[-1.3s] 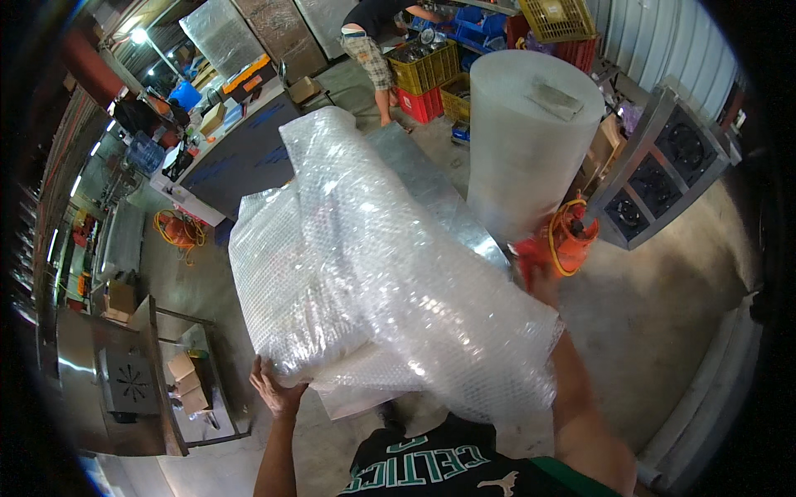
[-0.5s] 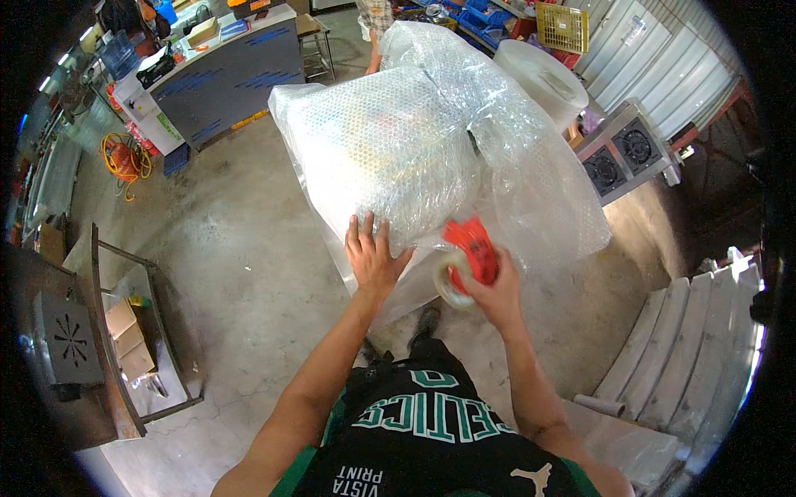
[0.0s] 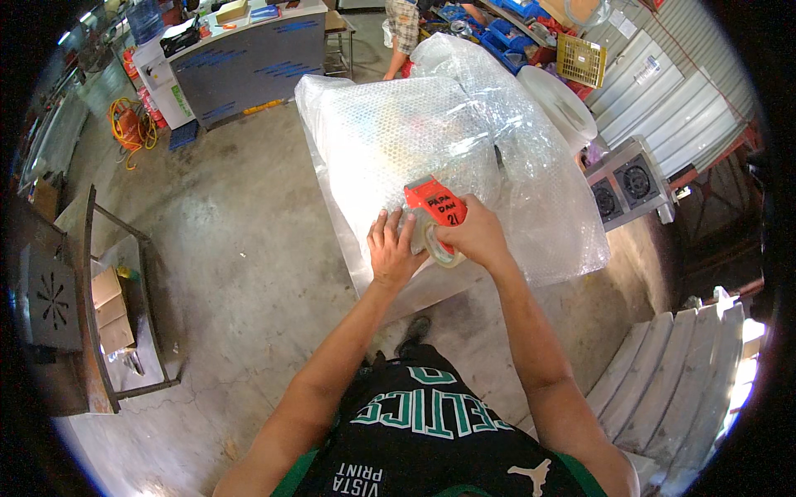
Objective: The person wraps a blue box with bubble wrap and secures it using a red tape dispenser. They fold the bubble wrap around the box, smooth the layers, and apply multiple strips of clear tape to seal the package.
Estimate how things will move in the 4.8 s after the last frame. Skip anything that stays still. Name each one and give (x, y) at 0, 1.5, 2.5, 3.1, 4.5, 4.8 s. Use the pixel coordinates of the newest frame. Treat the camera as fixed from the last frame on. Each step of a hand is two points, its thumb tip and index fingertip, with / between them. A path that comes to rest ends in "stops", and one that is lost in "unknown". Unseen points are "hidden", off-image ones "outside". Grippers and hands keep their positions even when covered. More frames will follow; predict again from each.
red tape dispenser: (438, 219) (414, 287) (545, 326) (520, 220) (541, 220) (541, 220)
bubble wrap sheet: (429, 162) (457, 168) (453, 173) (490, 182) (431, 188) (455, 175)
left hand: (427, 247)/(412, 216) (404, 256)/(400, 212) (466, 289)/(457, 280) (505, 248)/(501, 249) (517, 260)/(511, 248) (542, 256)/(535, 230)
right hand: (437, 231)/(458, 211) (417, 306)/(430, 283) (552, 321)/(552, 323) (515, 228)/(523, 214) (455, 284)/(459, 252) (447, 273)/(451, 243)

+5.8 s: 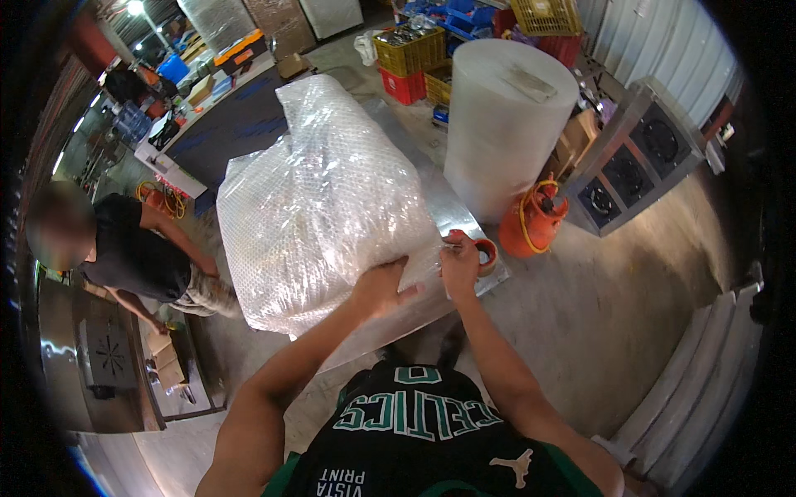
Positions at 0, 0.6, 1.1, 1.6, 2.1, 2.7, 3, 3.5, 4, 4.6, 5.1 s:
left hand: (418, 283)/(405, 255) (409, 290)/(410, 277) (407, 262)/(406, 252) (419, 264)/(417, 238) (417, 218)/(420, 193) (382, 282)/(365, 270) (373, 274)/(358, 274) (414, 240)/(381, 200) (408, 238)/(378, 200) stops
right hand: (446, 253)/(446, 241) (425, 243)/(424, 233) (447, 258)/(431, 241) (430, 249)/(428, 234) (425, 242)/(429, 235) (416, 225)/(415, 216) (419, 223)/(417, 213) (414, 224)/(416, 211) (477, 238)/(490, 217) (485, 273)/(492, 260) (489, 278)/(493, 270)

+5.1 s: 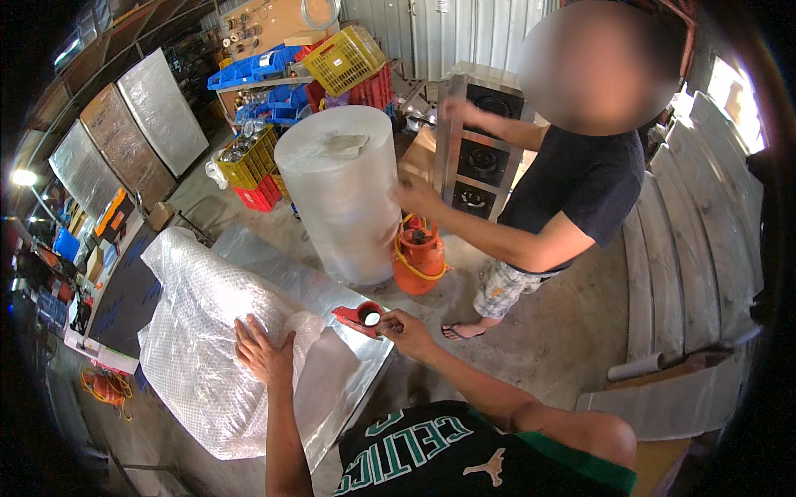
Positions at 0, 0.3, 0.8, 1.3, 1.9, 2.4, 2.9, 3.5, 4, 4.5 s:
bubble wrap sheet: (221, 342) (220, 344) (231, 354) (231, 354) (231, 354) (232, 345) (208, 329) (212, 330) (205, 337) (209, 339)
left hand: (289, 334)/(246, 316) (292, 336)/(247, 316) (351, 327)/(344, 312) (172, 352)/(168, 347) (335, 387)/(323, 370) (302, 350)/(306, 330) (310, 356)/(314, 343) (322, 357)/(308, 346) (318, 364)/(298, 344) (319, 365)/(313, 357)
right hand: (382, 330)/(383, 321) (384, 325)/(386, 311) (359, 312)/(360, 296) (458, 225)/(461, 217) (379, 363)/(385, 355) (346, 349)/(350, 361) (332, 336)/(337, 350) (331, 344)/(338, 355) (312, 319)/(320, 335) (304, 329)/(302, 320)

